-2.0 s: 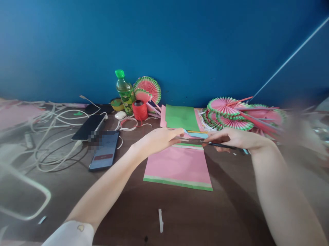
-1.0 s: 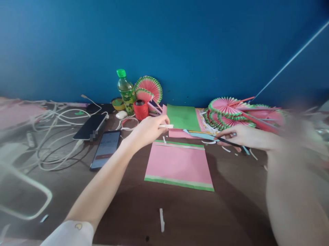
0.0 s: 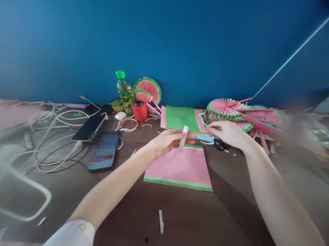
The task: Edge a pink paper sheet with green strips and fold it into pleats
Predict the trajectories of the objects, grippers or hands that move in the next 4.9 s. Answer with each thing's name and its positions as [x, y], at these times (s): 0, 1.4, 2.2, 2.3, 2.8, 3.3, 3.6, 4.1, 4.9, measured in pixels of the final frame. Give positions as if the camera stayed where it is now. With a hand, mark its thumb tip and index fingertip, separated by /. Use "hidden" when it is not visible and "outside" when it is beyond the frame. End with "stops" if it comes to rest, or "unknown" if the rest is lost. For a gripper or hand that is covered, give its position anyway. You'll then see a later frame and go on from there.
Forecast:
white double-sided tape roll: [184, 138] [183, 133] [180, 134] [181, 135] [179, 133] [179, 133] [178, 134] [177, 132] [186, 142]
left hand: [186, 134]/[191, 134] [185, 134]/[183, 139] [184, 136]/[185, 132] [185, 137]/[186, 131] [186, 137]/[184, 133] [187, 137]/[184, 133] [187, 138]/[183, 132] [185, 137]/[185, 128] [188, 143]/[196, 143]
right hand: [208, 129]/[206, 133] [187, 135]/[188, 136] [185, 136]/[188, 135] [186, 135]/[191, 133] [188, 138]/[189, 133] [188, 139]/[190, 134] [188, 139]/[190, 134] [187, 139]/[190, 136] [197, 130]/[199, 123]

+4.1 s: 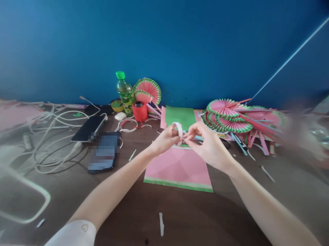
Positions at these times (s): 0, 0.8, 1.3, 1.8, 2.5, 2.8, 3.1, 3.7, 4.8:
white double-sided tape roll: [177, 133] [186, 143] [185, 141] [144, 132] [140, 133] stops
long white tape strip: hidden [195, 132] [193, 136] [181, 137] [178, 140] [177, 143] [177, 145] [178, 151] [178, 157]
left hand: [185, 138]/[185, 128] [188, 144]/[197, 144] [185, 143]/[194, 144] [143, 140]/[145, 137] [168, 144]/[168, 147] [166, 145]/[166, 149] [164, 146]/[163, 149] [165, 151]/[162, 155] [166, 159]/[165, 163]
right hand: [188, 140]/[191, 137] [197, 131]/[199, 124] [203, 124]/[204, 121] [188, 133]/[191, 133] [179, 139]/[184, 140] [179, 140]/[183, 142] [184, 147]/[188, 150] [185, 149]/[189, 152] [181, 153]/[185, 154]

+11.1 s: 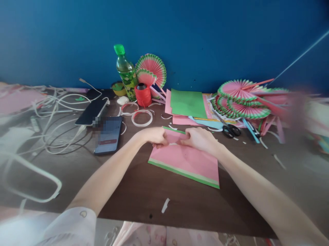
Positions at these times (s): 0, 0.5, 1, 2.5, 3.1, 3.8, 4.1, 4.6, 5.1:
white double-sided tape roll: [142, 118] [142, 118] [142, 118] [176, 133] [177, 127] [176, 122] [176, 120] [180, 125] [181, 126]
long white tape strip: [176, 143] [176, 144] [176, 144] [185, 142] stops
left hand: [168, 145]/[162, 148] [162, 145]/[156, 146] [158, 131]/[153, 130] [175, 146]/[178, 141] [180, 142]/[185, 131] [182, 127]/[182, 132] [183, 124]/[180, 133] [181, 124]/[181, 135] [183, 124]/[183, 135]
right hand: [178, 141]/[190, 141] [177, 142]/[189, 141] [179, 141]/[188, 140] [184, 128]/[176, 127] [180, 131]/[177, 123] [183, 124]/[189, 124] [186, 123]/[179, 122] [186, 123]/[185, 129] [188, 124]/[186, 129]

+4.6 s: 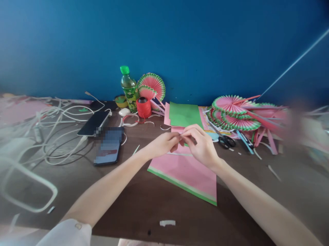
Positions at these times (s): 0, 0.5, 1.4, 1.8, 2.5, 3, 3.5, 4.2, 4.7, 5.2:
white double-sided tape roll: [178, 137] [179, 138] [176, 132] [168, 127] [152, 135] stops
left hand: [180, 136]/[180, 146] [181, 136]/[181, 147] [180, 138]/[179, 144] [167, 127]/[167, 137] [180, 149]/[181, 150] [176, 145]/[178, 147] [178, 146]/[179, 148] stops
right hand: [184, 136]/[183, 141] [186, 137]/[184, 141] [185, 137]/[183, 141] [183, 137]/[184, 139] [188, 147]/[190, 150] [188, 146]/[189, 149] [188, 150]/[188, 153] stops

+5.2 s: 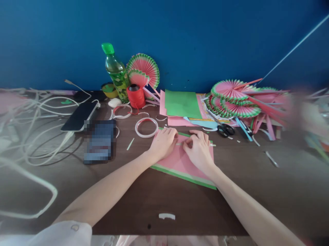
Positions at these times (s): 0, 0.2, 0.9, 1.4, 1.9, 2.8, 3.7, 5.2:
left hand: [175, 139]/[177, 139] [176, 139]/[176, 139] [175, 139]/[177, 140] [176, 138]/[176, 140] [176, 139]/[176, 139] [176, 139]/[176, 139] [175, 138]/[176, 139] [183, 143]/[182, 144]
right hand: [186, 142]/[186, 146] [186, 142]/[187, 145] [187, 141]/[188, 145] [187, 143]/[187, 145] [187, 143]/[188, 146] [186, 143]/[188, 147] [191, 139]/[189, 139] [189, 141]/[189, 142]

